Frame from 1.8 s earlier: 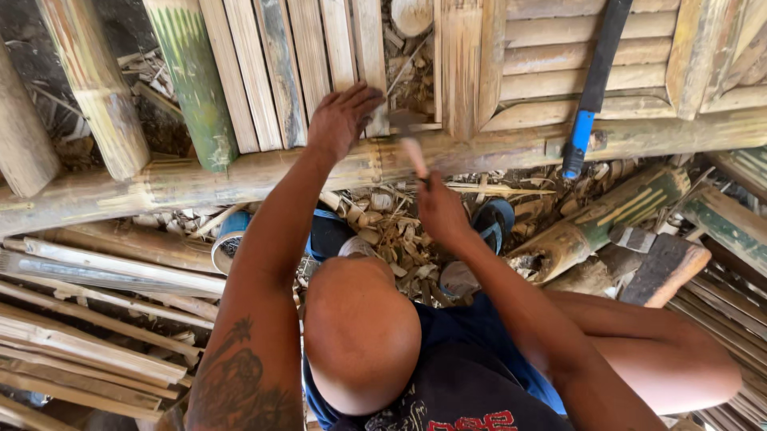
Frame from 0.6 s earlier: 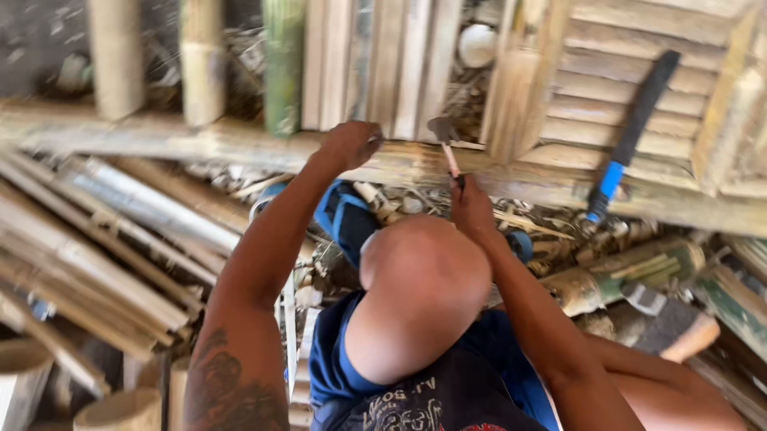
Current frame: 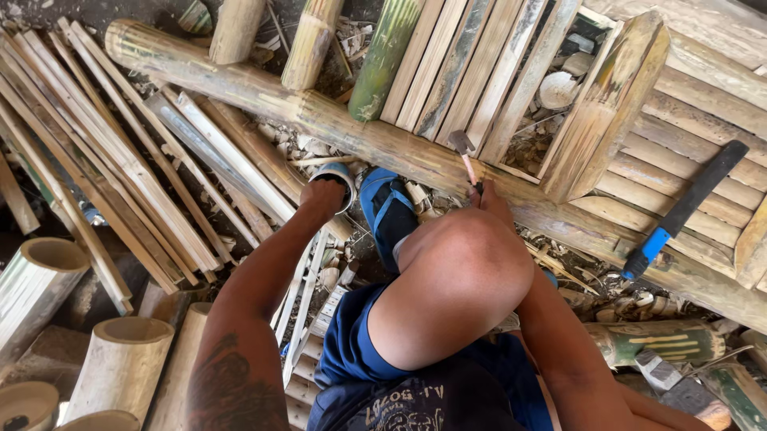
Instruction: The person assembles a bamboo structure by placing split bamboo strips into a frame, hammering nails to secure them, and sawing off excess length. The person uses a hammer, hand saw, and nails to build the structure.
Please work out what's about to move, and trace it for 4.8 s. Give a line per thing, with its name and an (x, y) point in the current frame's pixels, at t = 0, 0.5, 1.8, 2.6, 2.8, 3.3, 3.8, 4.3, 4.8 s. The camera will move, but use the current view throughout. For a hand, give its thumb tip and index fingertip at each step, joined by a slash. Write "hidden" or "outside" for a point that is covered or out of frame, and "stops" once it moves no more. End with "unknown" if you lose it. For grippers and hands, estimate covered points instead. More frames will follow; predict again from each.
claw hammer with black grip: (470, 169) (468, 174) (602, 83) (588, 97) (581, 94) (578, 89) (603, 58) (602, 61) (537, 90)
right hand: (470, 191)/(477, 192) (469, 193)/(477, 196) (616, 77)/(604, 89) (601, 83)/(583, 87) (594, 84)/(575, 92) (595, 78)/(576, 89) (605, 54)/(602, 56) (615, 36)/(618, 36) (532, 117)/(545, 102)

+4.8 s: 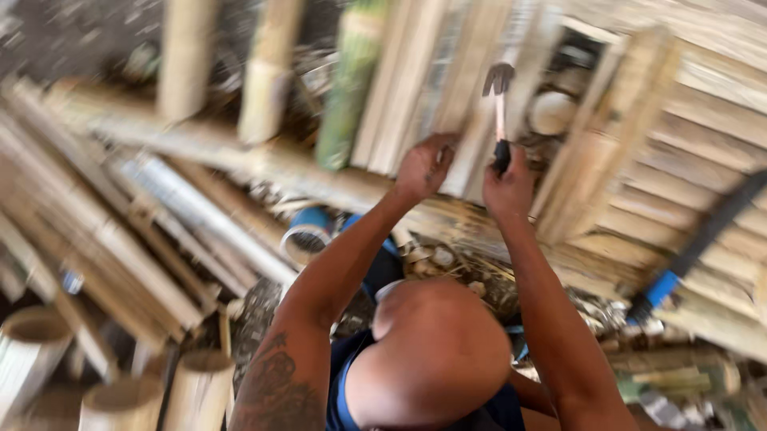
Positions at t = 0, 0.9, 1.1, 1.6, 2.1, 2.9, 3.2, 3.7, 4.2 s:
claw hammer with black grip: (501, 120) (420, 162) stops
grey-green split bamboo strip: (192, 227) (192, 227) (192, 227) (184, 240) (129, 236) (517, 152) (538, 148) (530, 158) (527, 157)
left hand: (452, 147)/(455, 132) (226, 297)/(230, 284) (224, 300)/(227, 290) (211, 284)/(212, 287) (143, 287)/(127, 282) (493, 192)/(543, 205) (514, 202)/(544, 216) (506, 192)/(538, 213) (500, 205)/(538, 212)
right hand: (492, 161)/(504, 145) (289, 271)/(278, 259) (286, 279)/(276, 267) (294, 282)/(287, 272) (331, 262)/(325, 254) (504, 262)/(510, 252) (517, 252)/(526, 239) (503, 259)/(524, 246) (505, 246)/(515, 247)

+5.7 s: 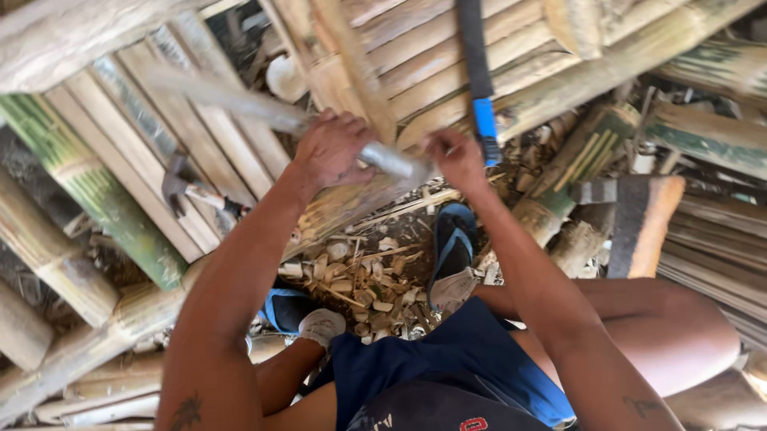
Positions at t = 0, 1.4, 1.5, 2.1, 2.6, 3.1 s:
machete with blue handle: (477, 66) (464, 120) (474, 91) (468, 78) (463, 85) (470, 94)
grey-green split bamboo strip: (288, 117) (453, 168) (468, 151) (466, 137) (464, 151) hidden
left hand: (367, 176)/(367, 136) (421, 211)/(415, 189) (437, 211)/(432, 193) (443, 201)/(435, 184) (441, 211)/(438, 189) (425, 203)/(418, 177)
right hand: (427, 153)/(430, 139) (487, 183)/(497, 178) (491, 174)/(499, 170) (489, 158)/(506, 145) stops

